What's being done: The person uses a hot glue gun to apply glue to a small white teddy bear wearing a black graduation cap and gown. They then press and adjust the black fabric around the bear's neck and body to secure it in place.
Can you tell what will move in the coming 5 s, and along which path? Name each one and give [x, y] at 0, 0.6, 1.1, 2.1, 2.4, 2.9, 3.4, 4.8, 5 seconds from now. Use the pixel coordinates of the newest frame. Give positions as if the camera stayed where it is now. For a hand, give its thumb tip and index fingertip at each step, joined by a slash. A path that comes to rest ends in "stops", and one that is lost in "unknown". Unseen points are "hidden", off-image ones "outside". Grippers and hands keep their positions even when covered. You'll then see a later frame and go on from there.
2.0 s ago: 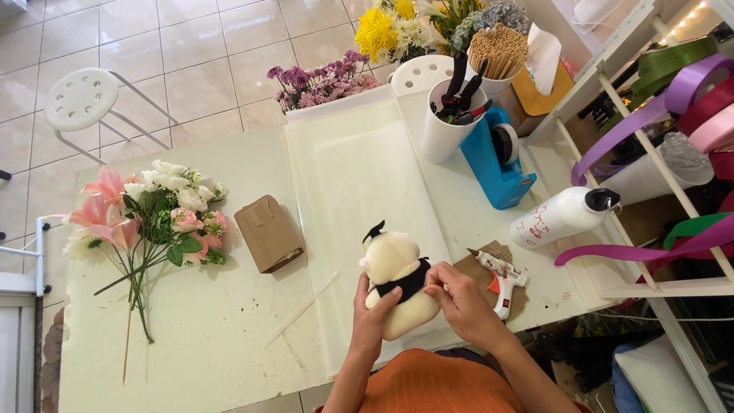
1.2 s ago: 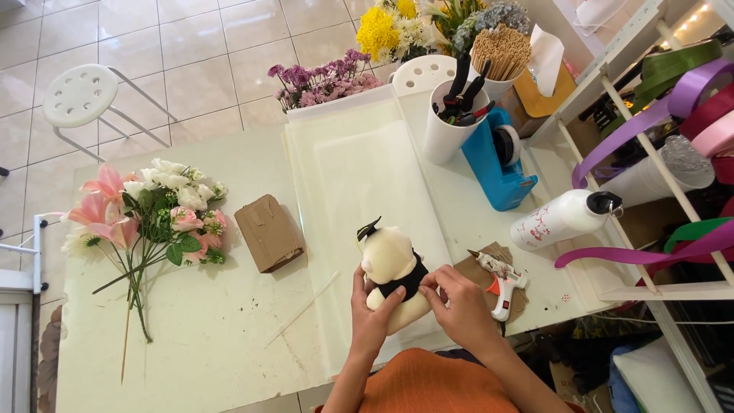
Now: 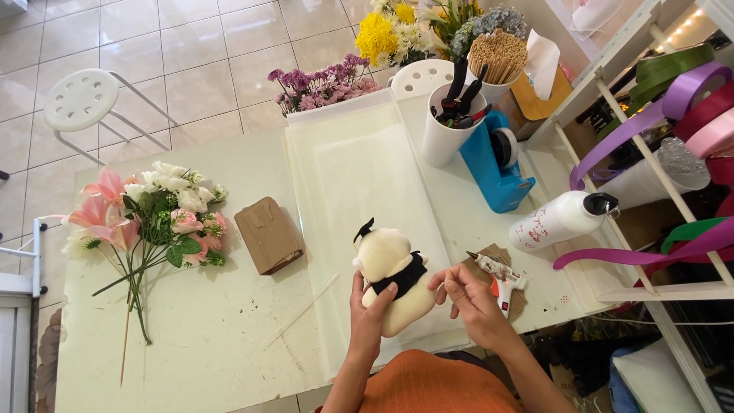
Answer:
right hand: [447, 279]/[435, 290] [436, 291]/[435, 293] [423, 287]/[426, 291] [441, 289]/[445, 302] [442, 311]/[464, 322] [426, 289]/[429, 294] [426, 288]/[432, 295] [432, 295]/[431, 292] [426, 293]/[427, 295]

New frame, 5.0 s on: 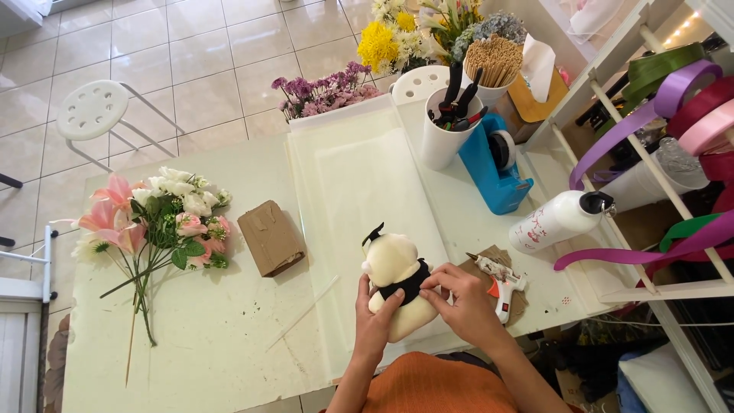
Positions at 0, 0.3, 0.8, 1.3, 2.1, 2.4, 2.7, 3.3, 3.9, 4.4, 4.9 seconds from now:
white hot glue gun: [503, 278] [503, 278] [503, 278] [503, 278] [503, 278] [500, 275] [500, 276] [522, 284] [535, 278] [524, 275] [468, 286]
left hand: [400, 291]/[386, 269] [395, 290]/[381, 268] [394, 290]/[381, 269] [395, 288]/[379, 266] [388, 282]/[374, 265] [387, 285]/[375, 263] [390, 283]/[380, 266] [392, 283]/[382, 266] [394, 284]/[383, 266] [396, 288]/[384, 266] [405, 293]/[389, 265]
right hand: [422, 291]/[423, 293] [433, 275]/[439, 292] [418, 280]/[419, 271] [424, 284]/[431, 296] [523, 290]/[527, 294] [492, 283]/[510, 306] [493, 282]/[507, 309] [512, 287]/[511, 286] [529, 276]/[529, 289] [507, 294]/[496, 290] [461, 292]/[452, 277]

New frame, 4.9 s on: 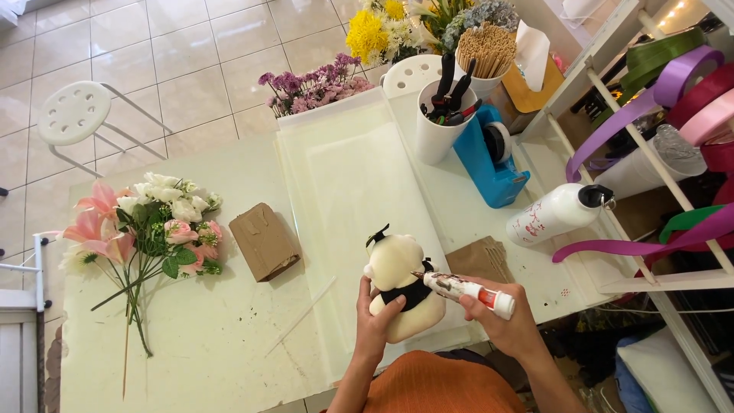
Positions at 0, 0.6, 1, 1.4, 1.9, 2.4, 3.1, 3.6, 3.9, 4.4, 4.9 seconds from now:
right hand: [461, 296]/[450, 280] [456, 293]/[448, 283] [452, 298]/[448, 297] [449, 297]/[441, 281] [450, 297]/[444, 281] [451, 300]/[445, 282] [452, 305]/[445, 288] [458, 304]/[450, 289] stops

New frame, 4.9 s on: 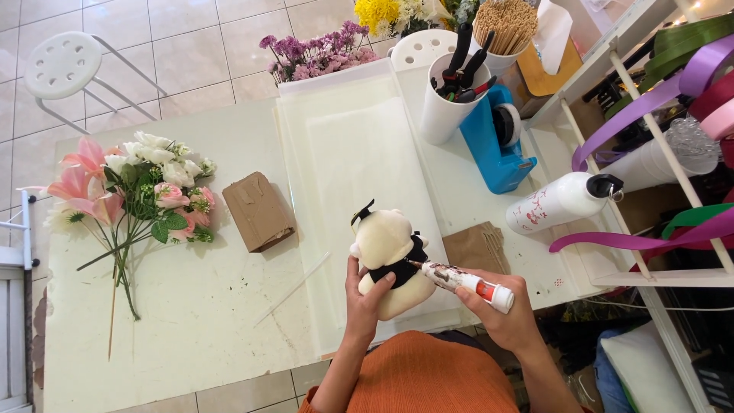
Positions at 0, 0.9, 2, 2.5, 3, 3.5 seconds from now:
white graduation teddy bear: [391, 263] [385, 260] [379, 254] [376, 256] stops
left hand: [392, 276]/[375, 247] [385, 272]/[368, 246] [379, 268]/[363, 242] [378, 269]/[361, 243] [375, 271]/[358, 243] [373, 270]/[355, 243]

